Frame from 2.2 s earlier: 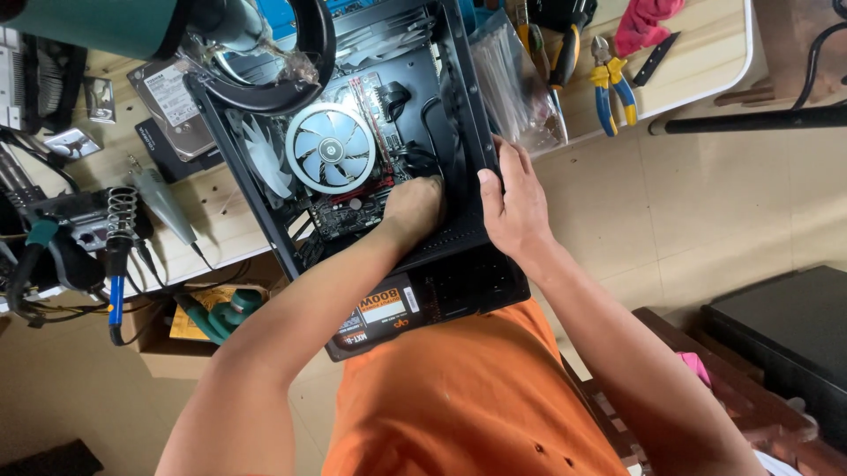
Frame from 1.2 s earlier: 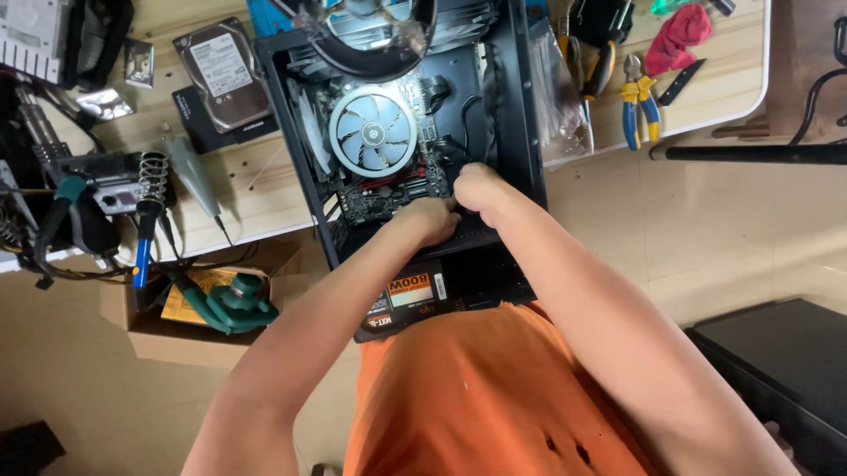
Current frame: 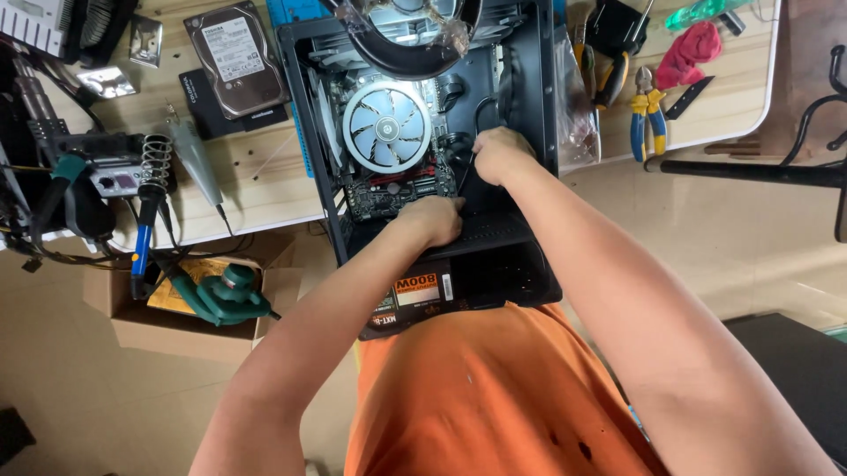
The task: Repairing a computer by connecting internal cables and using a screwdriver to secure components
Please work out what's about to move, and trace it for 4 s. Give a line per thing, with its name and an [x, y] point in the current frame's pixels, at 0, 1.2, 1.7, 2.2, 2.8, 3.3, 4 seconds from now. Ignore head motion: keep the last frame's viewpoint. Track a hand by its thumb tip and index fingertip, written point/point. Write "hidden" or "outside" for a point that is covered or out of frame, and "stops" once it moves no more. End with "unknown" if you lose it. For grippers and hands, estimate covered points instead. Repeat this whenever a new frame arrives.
open black computer case: [423, 172] [423, 172] [423, 172] [423, 172] [429, 167] [438, 162] [437, 157]
black internal cable: [478, 135] [501, 136] [500, 126] [496, 123] [490, 128] [485, 126] [498, 132]
left hand: [459, 220]/[463, 205] [435, 234]/[429, 234] [471, 224]/[472, 227] [481, 218]/[486, 218] [512, 182]/[509, 166] [522, 182]/[513, 164] [535, 199]/[498, 162]
right hand: [483, 156]/[477, 150] [490, 202]/[494, 185] [502, 190]/[507, 185] [490, 174]/[473, 166] [560, 200]/[547, 181] [551, 200]/[549, 176] [553, 201]/[552, 177]

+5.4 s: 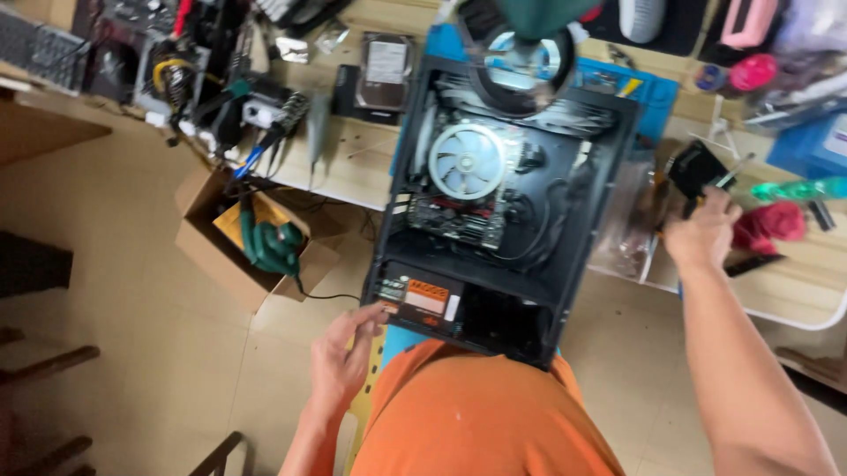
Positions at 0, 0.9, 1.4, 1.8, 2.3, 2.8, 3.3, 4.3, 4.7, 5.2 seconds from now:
black and yellow screwdriver: [701, 201] [639, 380] [537, 380] [508, 363] [533, 361] [544, 365] [537, 357] [508, 359] [477, 344] [461, 329]
left hand: [367, 320]/[378, 306] [353, 155]/[358, 148] [345, 163]/[350, 154] [342, 163]/[350, 160] [310, 165]/[313, 160] [368, 220]/[366, 222] [453, 243]/[460, 244] [348, 192]/[347, 188] [355, 147]/[356, 143] [350, 115]/[355, 114]
right hand: [678, 198]/[707, 187] [639, 407]/[646, 393] [529, 400]/[551, 359] [505, 379]/[522, 337] [542, 384]/[541, 333] [543, 403]/[550, 341] [540, 397]/[541, 338] [503, 387]/[514, 333] [464, 368]/[483, 319] [447, 348]/[470, 304]

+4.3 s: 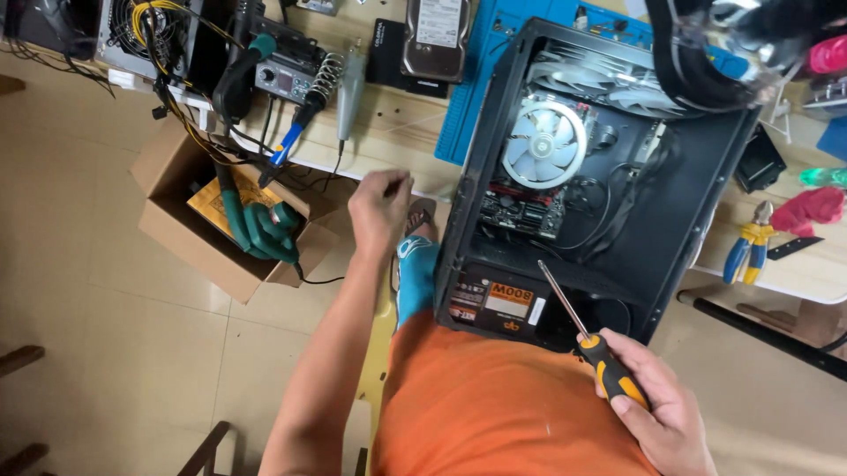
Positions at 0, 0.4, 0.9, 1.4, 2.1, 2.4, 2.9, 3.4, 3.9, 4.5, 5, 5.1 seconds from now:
open black computer case: [582, 212] [582, 212] [582, 212] [582, 212] [582, 212] [582, 212] [569, 194] [563, 194] [557, 190] [553, 189] [556, 193] [559, 193]
black and yellow screwdriver: [603, 361] [569, 345] [549, 329] [556, 356] [554, 349] [607, 332] [725, 240] [714, 204] [723, 233] [746, 236] [703, 161] [697, 159]
clear bag of zip ties: [715, 205] [715, 205] [715, 205] [715, 205] [715, 205] [715, 205] [715, 205] [709, 171] [748, 179] stops
left hand: [407, 179]/[406, 174] [394, 121]/[395, 116] [405, 85]/[410, 84] outside outside outside [493, 215]/[452, 185] [481, 205]/[453, 185] [477, 202]/[444, 187] [471, 200]/[440, 183] stops
right hand: [614, 394]/[613, 335] [575, 378]/[579, 321] [553, 357]/[560, 305] [552, 386]/[566, 335] [556, 376]/[570, 331] [615, 358]/[626, 312] [702, 234]/[740, 229] [684, 210]/[719, 202] [732, 212]/[742, 217] [747, 199]/[796, 194] [687, 165]/[700, 160] [682, 163]/[695, 156]

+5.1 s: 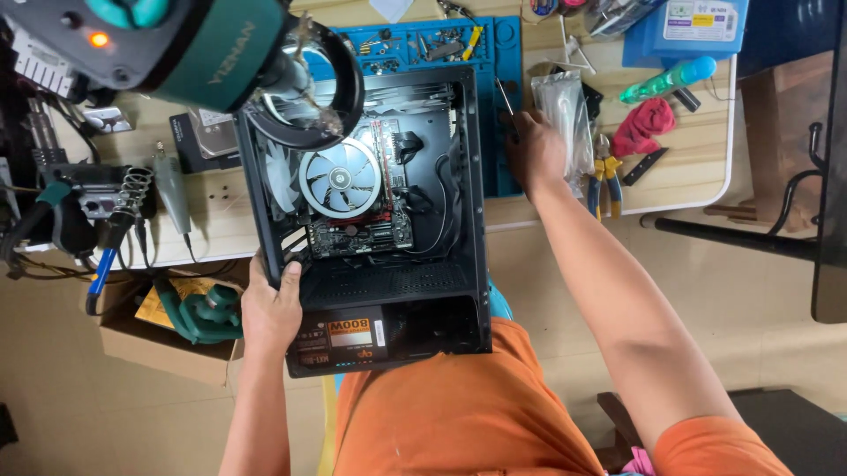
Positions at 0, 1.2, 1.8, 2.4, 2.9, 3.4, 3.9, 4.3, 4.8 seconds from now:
open black computer case: [371, 222] [344, 216] stops
black and yellow screwdriver: [516, 128] [439, 261] [457, 332] [455, 328] [462, 322] [451, 320] [456, 295] [458, 293] [463, 308]
small screw: hidden [410, 235] [393, 218] [381, 245] [362, 152] [363, 166] [373, 225] [373, 230] [366, 250]
left hand: [288, 262]/[265, 250] [413, 231]/[419, 237] [393, 220]/[400, 223] [379, 244]/[383, 248] [364, 154]/[365, 158] [364, 170]/[372, 175] [363, 218]/[376, 226] [365, 222]/[374, 230] [365, 244]/[368, 250]
right hand: [505, 137]/[514, 127] [408, 236]/[403, 234] [437, 298]/[434, 293] [437, 328]/[435, 303] [446, 321]/[446, 297] [437, 341]/[445, 293] [455, 313]/[450, 272] [458, 310]/[450, 271] [462, 329]/[455, 286]

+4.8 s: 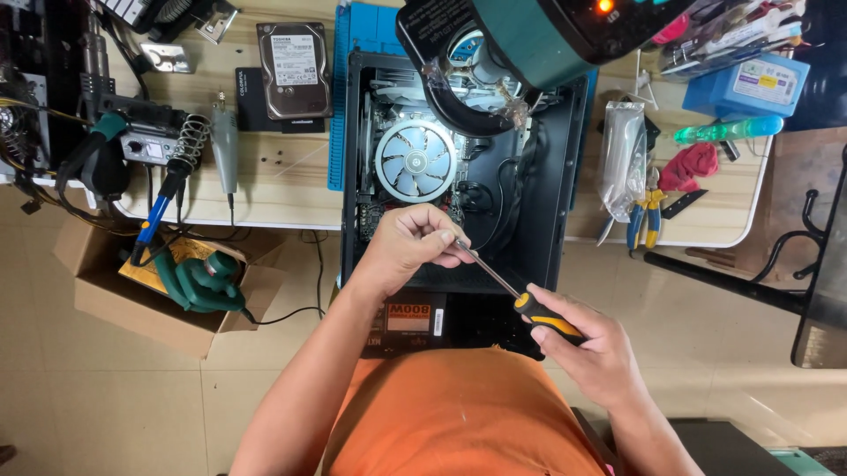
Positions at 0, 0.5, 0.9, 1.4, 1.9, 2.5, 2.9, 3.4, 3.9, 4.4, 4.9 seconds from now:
black and yellow screwdriver: [540, 312] [549, 317] [559, 303] [594, 239] [560, 169] [559, 172] [554, 170] [546, 162] [541, 160] [536, 154] [531, 147]
small screw: [458, 242] [468, 251] [485, 228] [516, 153] hidden hidden hidden hidden hidden hidden hidden
left hand: [458, 236]/[460, 242] [465, 245]/[463, 253] [469, 209]/[484, 220] [518, 203]/[501, 147] [510, 195]/[501, 157] [493, 203]/[495, 182] [479, 194]/[484, 191] [487, 191]/[488, 184] [486, 200]/[474, 194] [488, 197]/[472, 186] [489, 194]/[473, 176]
right hand: [537, 333]/[532, 290] [544, 335]/[544, 296] [554, 320]/[554, 279] [597, 259]/[602, 224] [557, 174]/[564, 154] [525, 148]/[548, 142] [531, 160]/[548, 158] [519, 142]/[542, 153] [519, 133]/[533, 149] [511, 124]/[531, 148] [507, 119]/[526, 141]

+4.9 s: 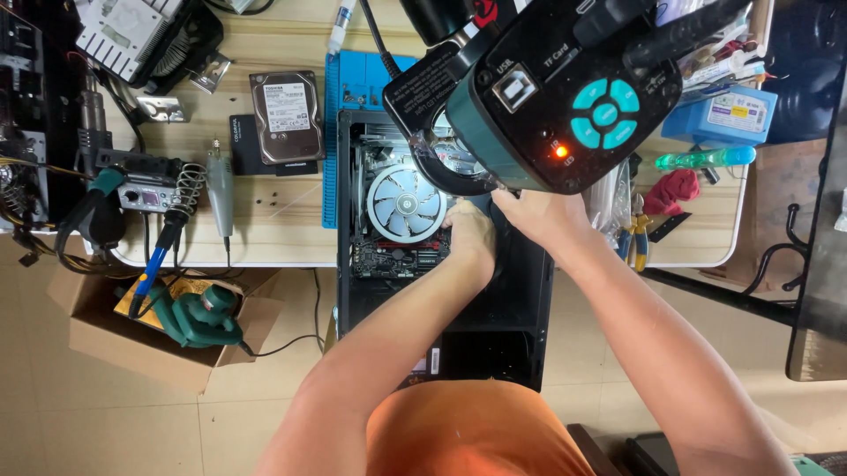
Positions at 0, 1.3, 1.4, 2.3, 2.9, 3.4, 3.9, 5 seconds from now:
black and yellow screwdriver: [513, 190] hidden hidden hidden hidden [493, 140] [490, 141] [554, 361]
left hand: [478, 223]/[462, 206] [485, 221]/[470, 204] [485, 220]/[470, 203] [485, 221]/[468, 205] [486, 219]/[468, 204] [487, 216]/[471, 199] [483, 253]/[483, 228] [540, 366]/[539, 337]
right hand: [489, 164]/[508, 184] [481, 138]/[493, 148] [478, 137]/[490, 146] [475, 138]/[483, 142] [467, 142]/[479, 146] [458, 145]/[475, 149] [461, 144]/[482, 151] [591, 374]/[577, 353]

